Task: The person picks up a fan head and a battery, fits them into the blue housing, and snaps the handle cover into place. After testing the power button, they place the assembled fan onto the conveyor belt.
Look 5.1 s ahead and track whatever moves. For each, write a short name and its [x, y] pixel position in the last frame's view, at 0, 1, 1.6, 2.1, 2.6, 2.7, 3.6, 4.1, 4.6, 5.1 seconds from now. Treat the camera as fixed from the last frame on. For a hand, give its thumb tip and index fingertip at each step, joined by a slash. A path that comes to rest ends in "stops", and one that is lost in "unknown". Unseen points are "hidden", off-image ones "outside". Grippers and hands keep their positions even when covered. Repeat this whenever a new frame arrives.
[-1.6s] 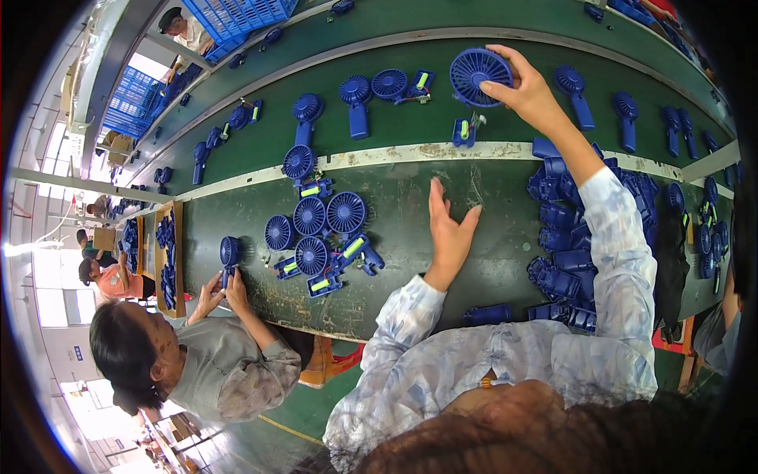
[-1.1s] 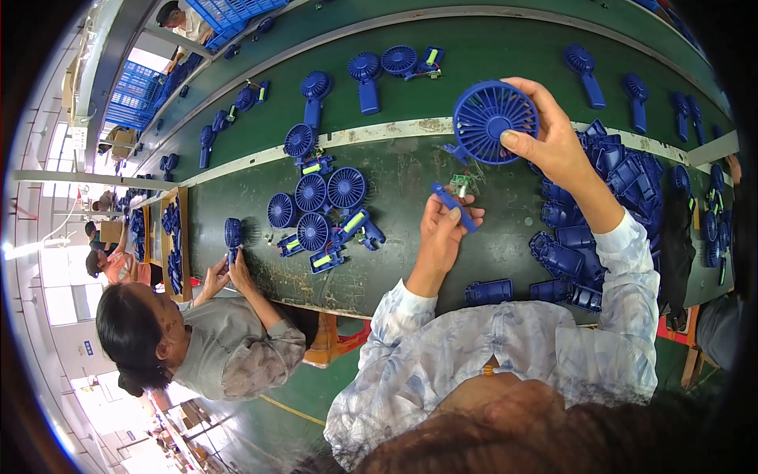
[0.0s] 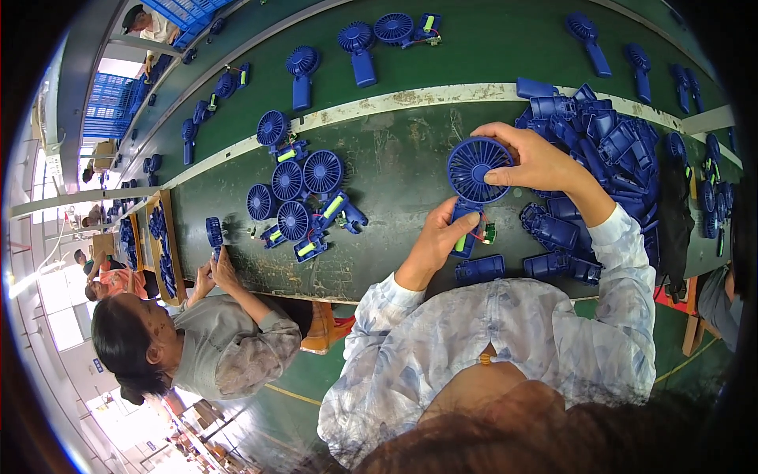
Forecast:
round blue fan head: [480, 169] [442, 163] [450, 164] [453, 165] [452, 163] [452, 163] [453, 163] [455, 164] [455, 170] [449, 167]
blue handle housing with green battery: [463, 230] [463, 219] [474, 220] [475, 222] [474, 221] [475, 221] [479, 222] [482, 221] [482, 226] [470, 210]
left hand: [473, 211]/[479, 205] [444, 190]/[461, 193] [462, 194]/[468, 199] [459, 195]/[467, 197] [459, 192]/[472, 197] [460, 192]/[473, 196] [457, 193]/[467, 199] [464, 194]/[474, 200] stops
right hand: [488, 182]/[473, 137] [476, 195]/[473, 181] [482, 192]/[475, 181] [480, 199]/[473, 192] [484, 200]/[476, 191] [486, 201]/[478, 191] [485, 210]/[474, 202] [488, 206]/[483, 201] [488, 206]/[486, 201] [483, 231]/[478, 226]

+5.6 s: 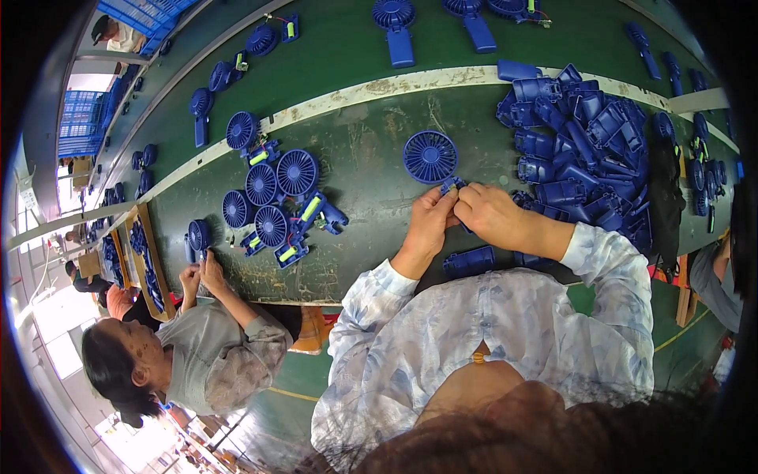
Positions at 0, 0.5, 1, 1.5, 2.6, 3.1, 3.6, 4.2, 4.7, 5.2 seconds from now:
blue handle housing with green battery: [454, 192] [464, 204] [462, 203] [467, 201] [468, 197] [466, 198] [471, 217] [461, 202] [472, 203] [477, 202]
blue handle cover: hidden [518, 116] [498, 210] [487, 290] [471, 191] [469, 193] [474, 215] [464, 197] [474, 199] [479, 199]
left hand: [452, 189]/[460, 190] [452, 187]/[460, 187] [452, 186]/[459, 185] [453, 183]/[460, 181] [463, 198]/[470, 177] [461, 185]/[467, 178] [460, 213]/[464, 200] [454, 194]/[456, 187] [463, 194]/[467, 184] [470, 200]/[469, 183]
right hand: [466, 218]/[465, 210] [531, 118]/[513, 98] [507, 194]/[491, 185] [504, 303]/[486, 283] [489, 218]/[479, 185] [482, 219]/[475, 187] [470, 224]/[485, 207] [474, 231]/[474, 186] [483, 219]/[479, 180] [487, 220]/[478, 179]

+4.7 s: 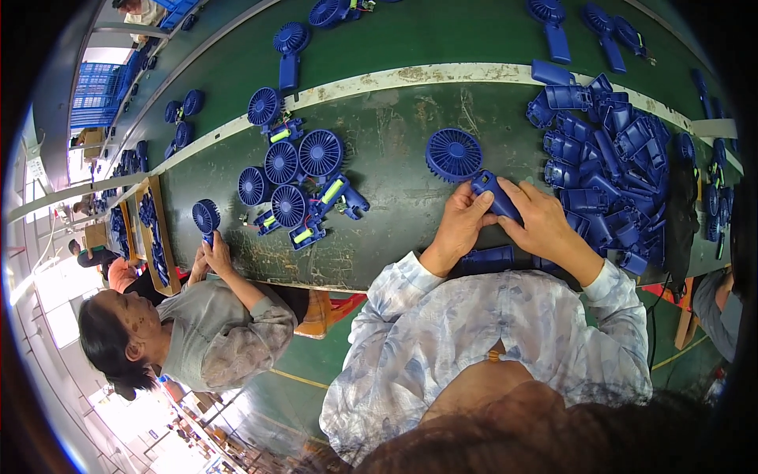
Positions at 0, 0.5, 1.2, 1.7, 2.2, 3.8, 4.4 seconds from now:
left hand: [487, 190]/[490, 181] [493, 197]/[493, 180] [493, 197]/[495, 182] [493, 201]/[498, 187] [492, 195]/[501, 190] stops
right hand: [505, 217]/[504, 178] [508, 219]/[503, 177] [510, 223]/[504, 182] [512, 228]/[505, 184] [507, 234]/[500, 190] [506, 233]/[501, 196] [505, 217]/[516, 190]

